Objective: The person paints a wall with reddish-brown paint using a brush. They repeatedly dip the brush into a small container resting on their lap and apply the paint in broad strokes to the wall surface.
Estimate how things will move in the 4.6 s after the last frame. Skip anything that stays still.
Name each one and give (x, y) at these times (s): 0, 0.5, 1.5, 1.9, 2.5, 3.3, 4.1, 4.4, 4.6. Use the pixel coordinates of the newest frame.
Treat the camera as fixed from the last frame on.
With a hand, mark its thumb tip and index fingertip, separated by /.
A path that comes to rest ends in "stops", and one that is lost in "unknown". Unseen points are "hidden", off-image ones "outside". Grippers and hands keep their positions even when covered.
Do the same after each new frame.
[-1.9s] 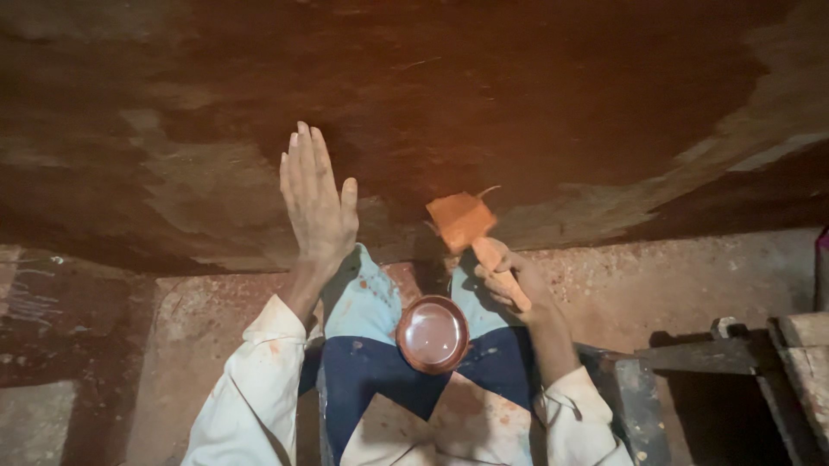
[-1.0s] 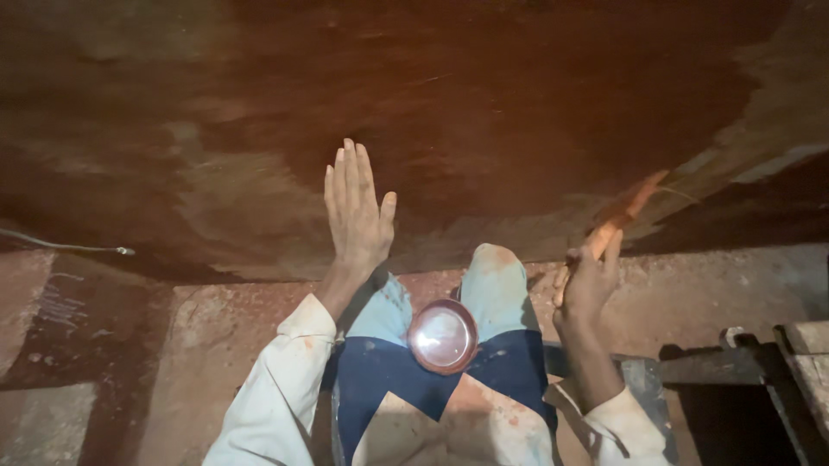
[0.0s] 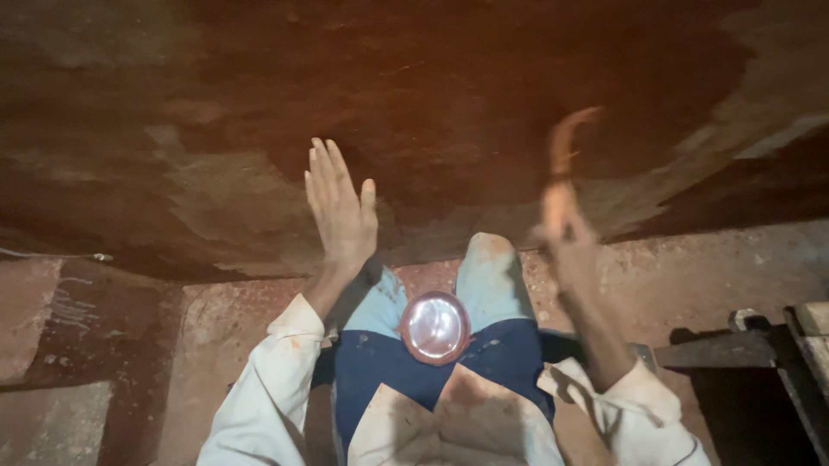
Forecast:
orange paint-covered paintbrush: (560, 192) (584, 199) (556, 190) (485, 203) (478, 211) (469, 222) (518, 170) (471, 222) (467, 226)
left hand: (369, 180)/(327, 142) (371, 185)/(332, 144) (382, 192)/(338, 147) (377, 193)/(334, 150) (372, 188)/(328, 145) (371, 185)/(328, 143) (380, 194)/(338, 146) stops
right hand: (534, 225)/(543, 211) (554, 228)/(581, 190) (531, 221)/(539, 195) (483, 257)/(487, 216) (487, 267)/(488, 211) (478, 267)/(479, 220) (535, 225)/(514, 238) (483, 245)/(474, 248) (479, 244)/(474, 248)

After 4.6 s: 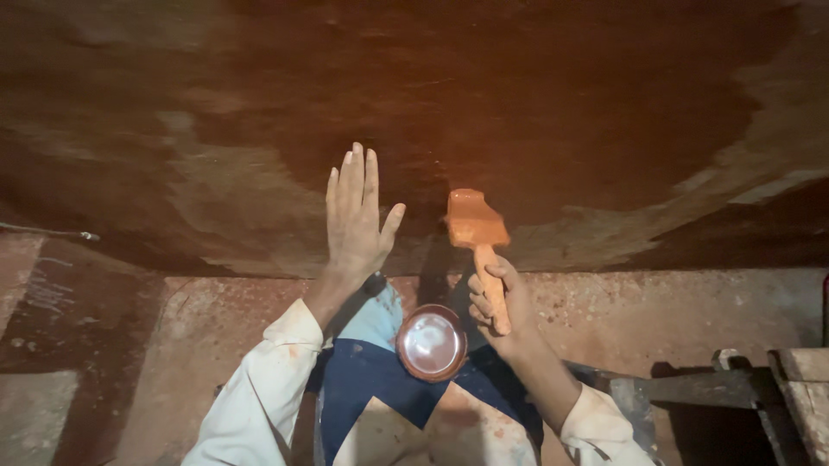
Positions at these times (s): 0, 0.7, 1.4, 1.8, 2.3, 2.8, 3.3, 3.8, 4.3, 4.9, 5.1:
orange paint-covered paintbrush: (482, 246) (453, 252) (588, 232) (487, 240) (593, 233) (455, 234) (522, 226) (568, 224) (465, 232) (594, 222) (522, 223)
right hand: (492, 265)/(486, 268) (463, 268)/(456, 278) (551, 253)/(579, 223) (479, 285)/(493, 237) (560, 256)/(599, 222) (462, 277)/(465, 245) (499, 262)/(527, 222) (532, 256)/(572, 213) (467, 283)/(475, 222) (556, 251)/(603, 210) (500, 267)/(534, 219)

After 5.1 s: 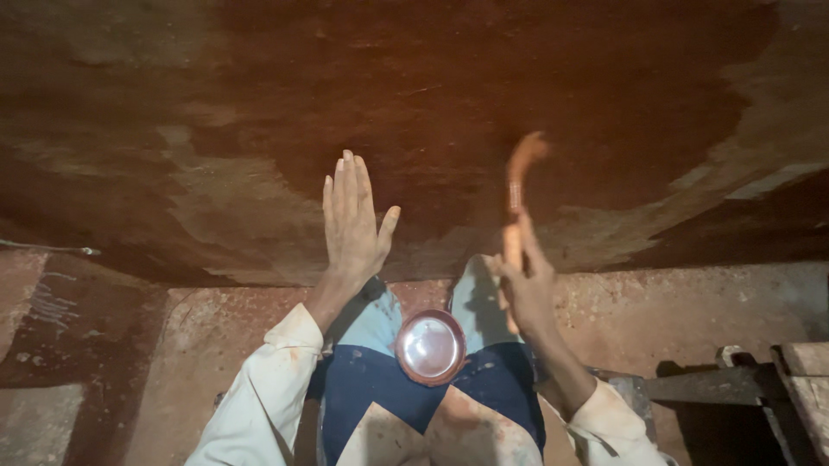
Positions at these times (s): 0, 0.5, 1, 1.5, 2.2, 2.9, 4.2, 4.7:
orange paint-covered paintbrush: (514, 221) (561, 219) (583, 225) (490, 232) (468, 250) (526, 182) (548, 218) (489, 234)
right hand: (494, 266)/(526, 217) (537, 255)/(573, 213) (545, 259)/(584, 219) (485, 275)/(499, 227) (482, 284)/(467, 259) (534, 233)/(514, 224) (523, 258)/(548, 214) (477, 287)/(491, 246)

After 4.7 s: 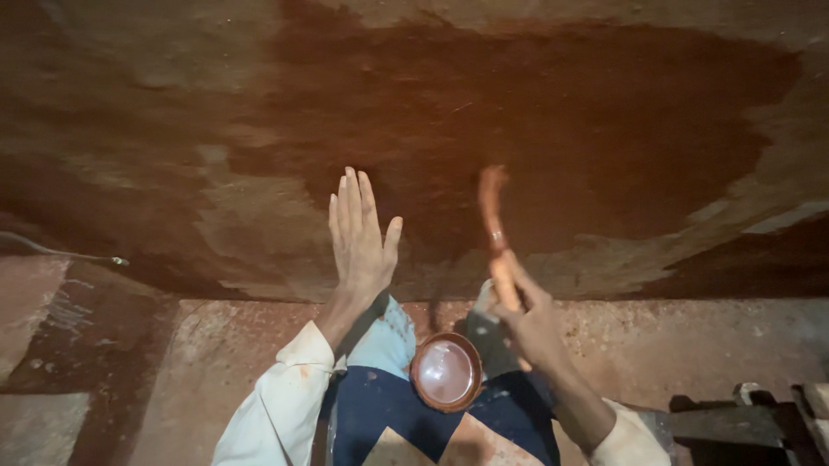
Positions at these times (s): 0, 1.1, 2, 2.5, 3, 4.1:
orange paint-covered paintbrush: (500, 255) (555, 247) (485, 282) (543, 228) (458, 274) (612, 250)
right hand: (488, 308)/(502, 267) (527, 291)/(549, 253) (486, 301)/(476, 299) (540, 275)/(526, 260) (462, 277)/(457, 287) (574, 283)/(616, 247)

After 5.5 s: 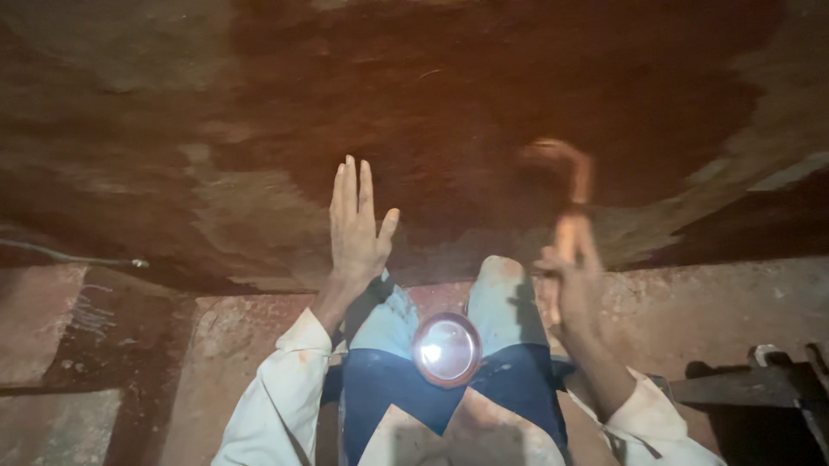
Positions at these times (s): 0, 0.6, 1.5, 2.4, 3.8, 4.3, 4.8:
orange paint-covered paintbrush: (574, 217) (467, 251) (462, 251) (453, 242) (579, 229) (473, 234) (608, 227)
right hand: (544, 259)/(574, 217) (482, 300)/(476, 244) (461, 298)/(469, 247) (465, 286)/(467, 235) (545, 261)/(588, 224) (473, 287)/(484, 228) (575, 255)/(617, 217)

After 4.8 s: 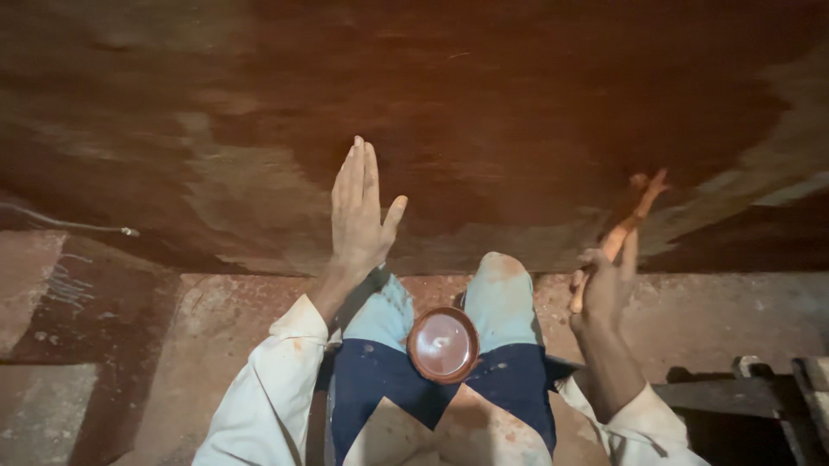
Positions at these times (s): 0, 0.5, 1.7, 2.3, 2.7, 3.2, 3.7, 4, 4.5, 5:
orange paint-covered paintbrush: (623, 230) (463, 235) (633, 237) (546, 226) (565, 226) (500, 238) (496, 225) (489, 235) (593, 214) (467, 237)
left hand: (403, 198)/(366, 145) (401, 195)/(362, 143) (412, 194)/(383, 145) (412, 193)/(382, 144) (412, 196)/(384, 146) (414, 197)/(387, 148) (414, 199)/(384, 147) (413, 196)/(384, 145) (405, 191)/(372, 144) (407, 193)/(375, 146)
right hand: (587, 257)/(632, 221) (475, 288)/(481, 226) (590, 264)/(641, 231) (520, 272)/(548, 226) (535, 256)/(545, 230) (506, 263)/(498, 266) (499, 259)/(489, 265) (484, 261)/(480, 260) (552, 252)/(583, 216) (467, 292)/(484, 230)

